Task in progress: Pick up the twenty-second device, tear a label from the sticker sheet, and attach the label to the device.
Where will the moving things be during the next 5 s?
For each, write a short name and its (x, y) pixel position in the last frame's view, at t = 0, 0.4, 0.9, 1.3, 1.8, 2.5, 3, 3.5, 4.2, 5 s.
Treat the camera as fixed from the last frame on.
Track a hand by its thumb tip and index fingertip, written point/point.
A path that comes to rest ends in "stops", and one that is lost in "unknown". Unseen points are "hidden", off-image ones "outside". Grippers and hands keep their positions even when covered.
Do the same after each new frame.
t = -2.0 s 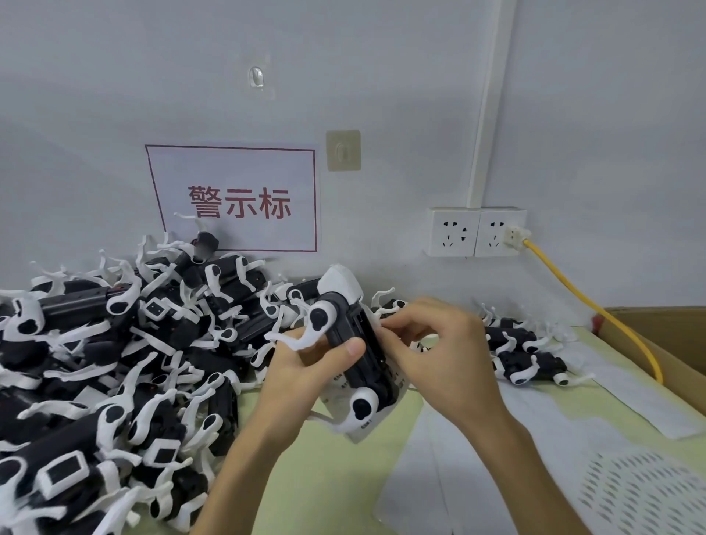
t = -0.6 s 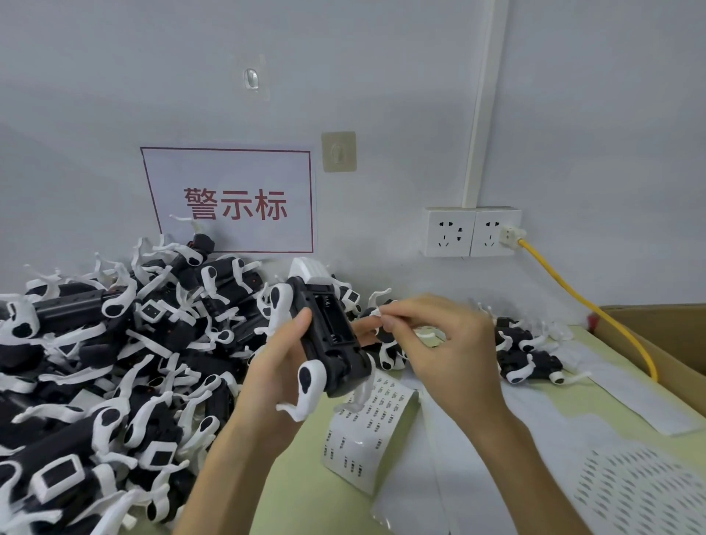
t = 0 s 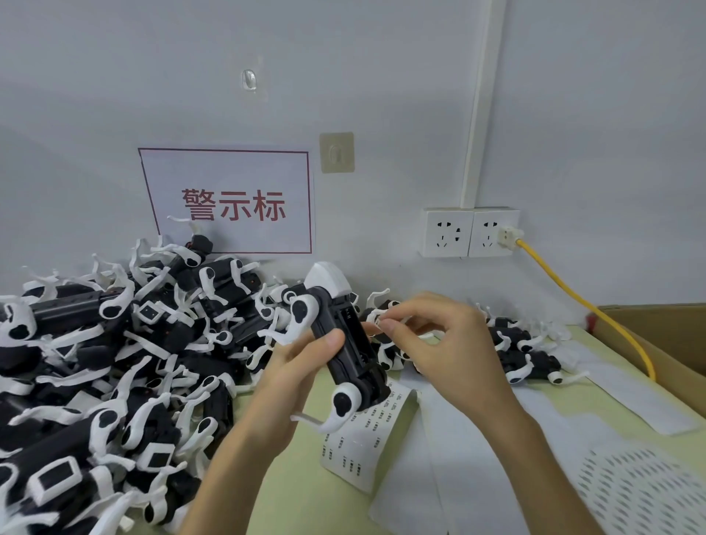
black and white robot dog toy: (345, 343) (354, 348) (362, 356) (351, 342) (299, 308) (295, 294) (295, 296) stops
small white label: (375, 319) (376, 328) (381, 334) (376, 331) (361, 287) (317, 301) stops
left hand: (352, 332)/(368, 329) (354, 350)/(365, 328) (365, 358)/(373, 341) (354, 342)/(363, 324) (305, 305)/(311, 305) (308, 299)/(331, 333) (318, 303)/(331, 339) (314, 302)/(326, 336) stops
right hand: (383, 323)/(380, 324) (384, 332)/(386, 332) (387, 336)/(389, 338) (385, 334)/(389, 338) (379, 310)/(361, 296) (331, 354)/(310, 309) (334, 352)/(311, 310) (334, 354)/(311, 312) stops

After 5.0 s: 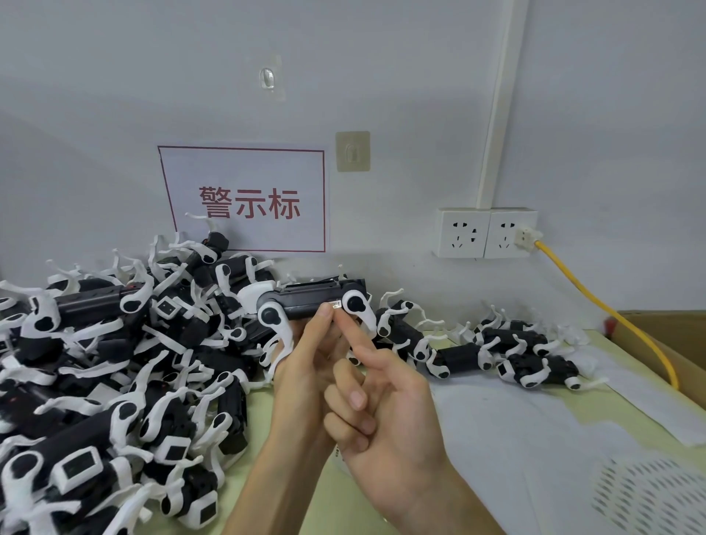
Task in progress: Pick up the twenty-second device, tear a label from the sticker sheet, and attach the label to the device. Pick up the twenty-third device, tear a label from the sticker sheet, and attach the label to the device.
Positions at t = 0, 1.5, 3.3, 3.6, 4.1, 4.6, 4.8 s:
black and white robot dog toy: (310, 298) (283, 309) hidden hidden hidden hidden hidden
black and white robot dog toy: hidden hidden (186, 411) (213, 399) (292, 362) (349, 399) (359, 375)
left hand: (333, 301)/(341, 335) (292, 301)/(306, 332) unknown
right hand: (349, 356)/(325, 311) (360, 348)/(326, 326) unknown

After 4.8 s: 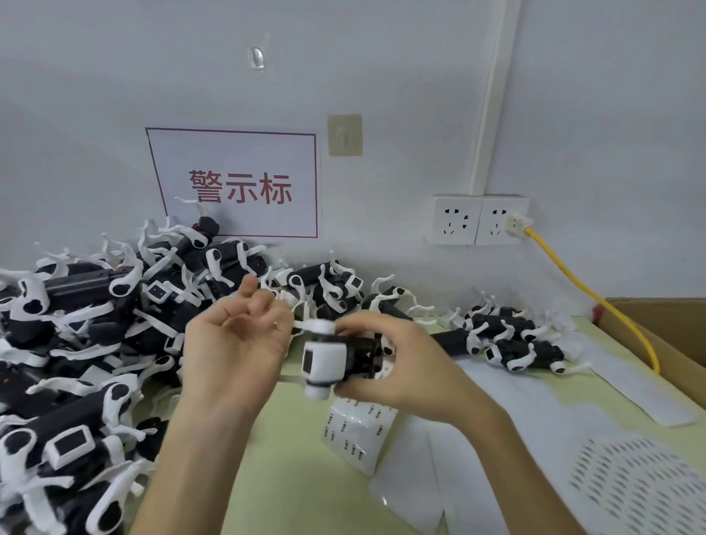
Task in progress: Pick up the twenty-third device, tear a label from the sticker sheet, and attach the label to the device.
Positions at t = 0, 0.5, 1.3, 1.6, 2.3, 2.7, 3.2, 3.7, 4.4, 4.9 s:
black and white robot dog toy: (345, 357) (415, 291) (309, 344) (315, 361) (310, 324) (321, 324) (326, 323) (328, 322) (330, 324) (320, 325)
curled white sticker sheet: (362, 421) (362, 421) (362, 421) (367, 388) (364, 354) (384, 355) (390, 360) (394, 360) (398, 362) (392, 357)
left hand: (263, 309)/(255, 280) (351, 323)/(380, 341) (321, 319)/(324, 335) (320, 340)/(338, 364) (305, 302)/(338, 321) (315, 308)/(356, 323) (326, 311)/(348, 328) (329, 311)/(352, 329) (331, 311)/(358, 322) (311, 308)/(356, 326)
right hand: (337, 389)/(327, 337) (425, 267)/(400, 280) (404, 374)/(408, 347) (395, 384)/(392, 358) (365, 338)/(369, 322) (371, 327)/(372, 324) (383, 329)/(377, 334) (378, 326)/(372, 332) (377, 327)/(373, 332) (389, 320)/(382, 328)

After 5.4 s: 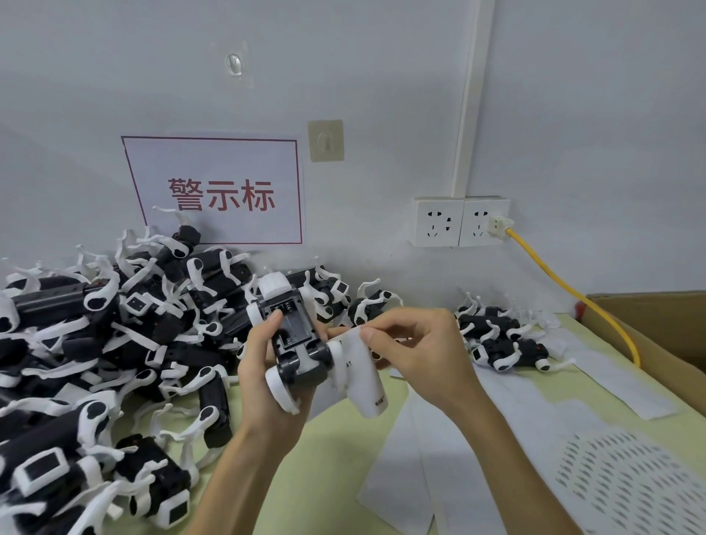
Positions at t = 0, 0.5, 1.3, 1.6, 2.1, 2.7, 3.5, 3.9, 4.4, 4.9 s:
black and white robot dog toy: (292, 334) (290, 334) (264, 320) (291, 326) (290, 322) (317, 328) (313, 297) (296, 294) (285, 285) (279, 288)
curled white sticker sheet: (355, 373) (356, 375) (353, 393) stops
small white label: hidden hidden (384, 298) (367, 312) (354, 318) (360, 322) (370, 252) (374, 256) (300, 290) (303, 290)
left hand: (287, 315)/(323, 321) (279, 313)/(320, 316) (267, 297)/(299, 309) (282, 301)/(318, 312) (299, 322)/(308, 313) (315, 309)/(354, 317) (300, 297)/(335, 282) (299, 301)/(314, 303) (304, 294)/(333, 307) (303, 293)/(310, 321)
right hand: (368, 330)/(359, 334) (363, 332)/(361, 337) (392, 303)/(383, 302) (380, 309)/(375, 303) (365, 321)/(355, 312) (366, 320)/(366, 320) (345, 331)/(369, 253) (381, 302)/(371, 261) (327, 360)/(287, 302) (325, 358)/(292, 301)

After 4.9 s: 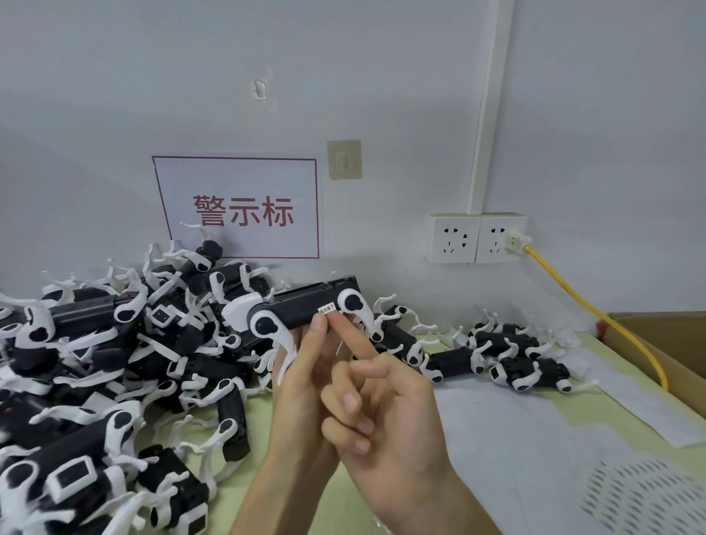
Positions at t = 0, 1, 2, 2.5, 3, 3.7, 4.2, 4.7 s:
black and white robot dog toy: (303, 306) (294, 311) (277, 324) (264, 327) (284, 323) (328, 314) (388, 331) hidden
small white label: (327, 308) (322, 314) (304, 325) (290, 326) hidden hidden hidden hidden
left hand: (326, 311)/(333, 338) (322, 315)/(313, 346) (296, 321)/(310, 354) (280, 323)/(292, 348) (298, 321)/(313, 343) (331, 321)/(361, 329) (400, 374)/(411, 367) unknown
right hand: (348, 376)/(316, 318) (342, 380)/(308, 325) (337, 379)/(293, 342) (331, 382)/(292, 340) (359, 357)/(330, 335) (353, 356)/(358, 312) (421, 335)/(413, 329) unknown

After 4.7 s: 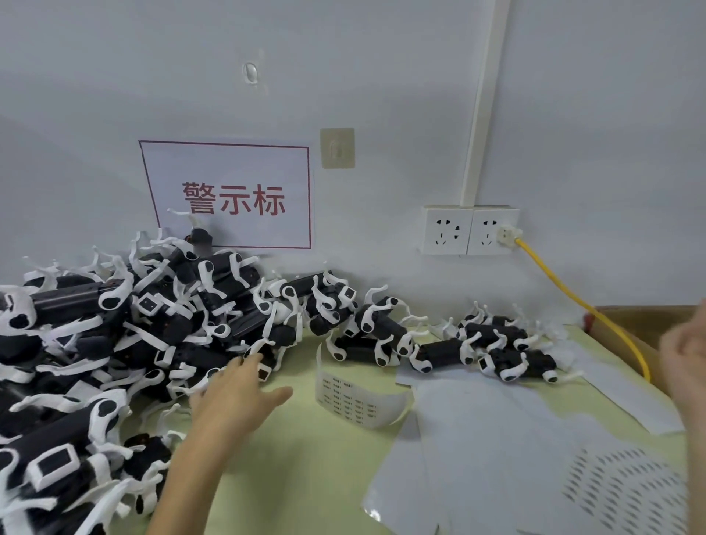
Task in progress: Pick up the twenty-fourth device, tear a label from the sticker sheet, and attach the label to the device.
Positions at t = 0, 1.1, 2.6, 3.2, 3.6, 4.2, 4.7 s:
black and white robot dog toy: hidden (310, 394) (279, 332) (270, 378) (283, 386) (299, 404) (365, 400)
curled white sticker sheet: (361, 400) (361, 400) (361, 400) (378, 343) (373, 338) (377, 348) (401, 393)

